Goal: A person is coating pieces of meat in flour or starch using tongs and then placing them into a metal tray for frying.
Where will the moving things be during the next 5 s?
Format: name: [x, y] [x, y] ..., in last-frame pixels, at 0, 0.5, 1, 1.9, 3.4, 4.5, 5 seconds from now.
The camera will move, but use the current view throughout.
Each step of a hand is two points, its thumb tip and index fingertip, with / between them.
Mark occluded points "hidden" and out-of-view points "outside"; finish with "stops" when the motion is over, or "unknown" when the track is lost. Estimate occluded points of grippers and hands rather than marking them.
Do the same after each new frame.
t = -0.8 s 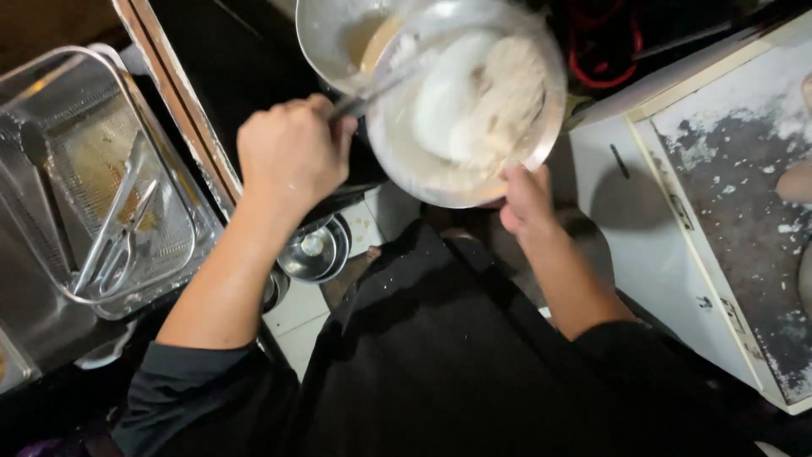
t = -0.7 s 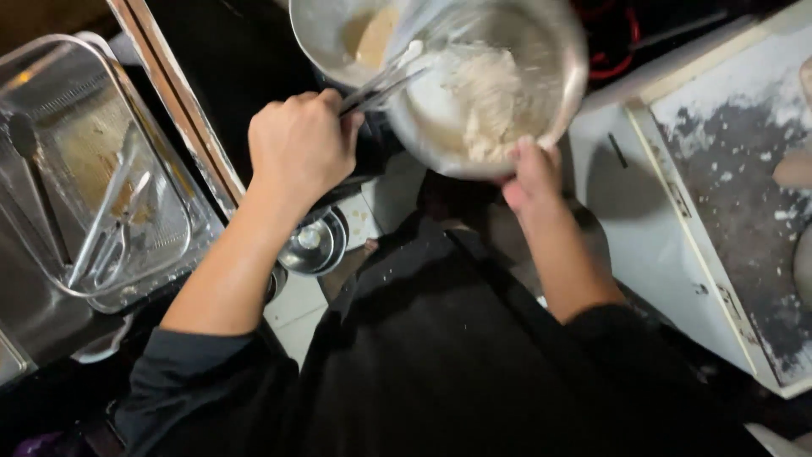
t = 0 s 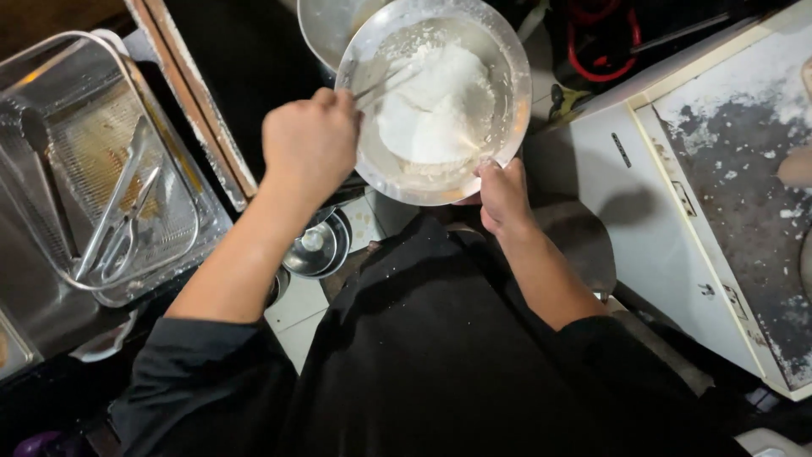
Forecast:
steel bowl of flour: [434, 100] [424, 99] [421, 96] [381, 94] [474, 119] [458, 184] [370, 273]
metal tongs with flour-coated tips: [378, 86] [375, 112] [321, 125] outside outside [415, 209] [363, 314]
left hand: [348, 126]/[343, 122] [340, 144]/[340, 140] [298, 151]/[295, 154] outside outside [384, 224]/[374, 223] [331, 315]/[334, 300]
right hand: [463, 160]/[484, 152] [464, 159]/[483, 149] [458, 155]/[470, 130] [432, 165]/[440, 137] [501, 185]/[513, 156] [496, 222]/[507, 208] [408, 278]/[413, 257]

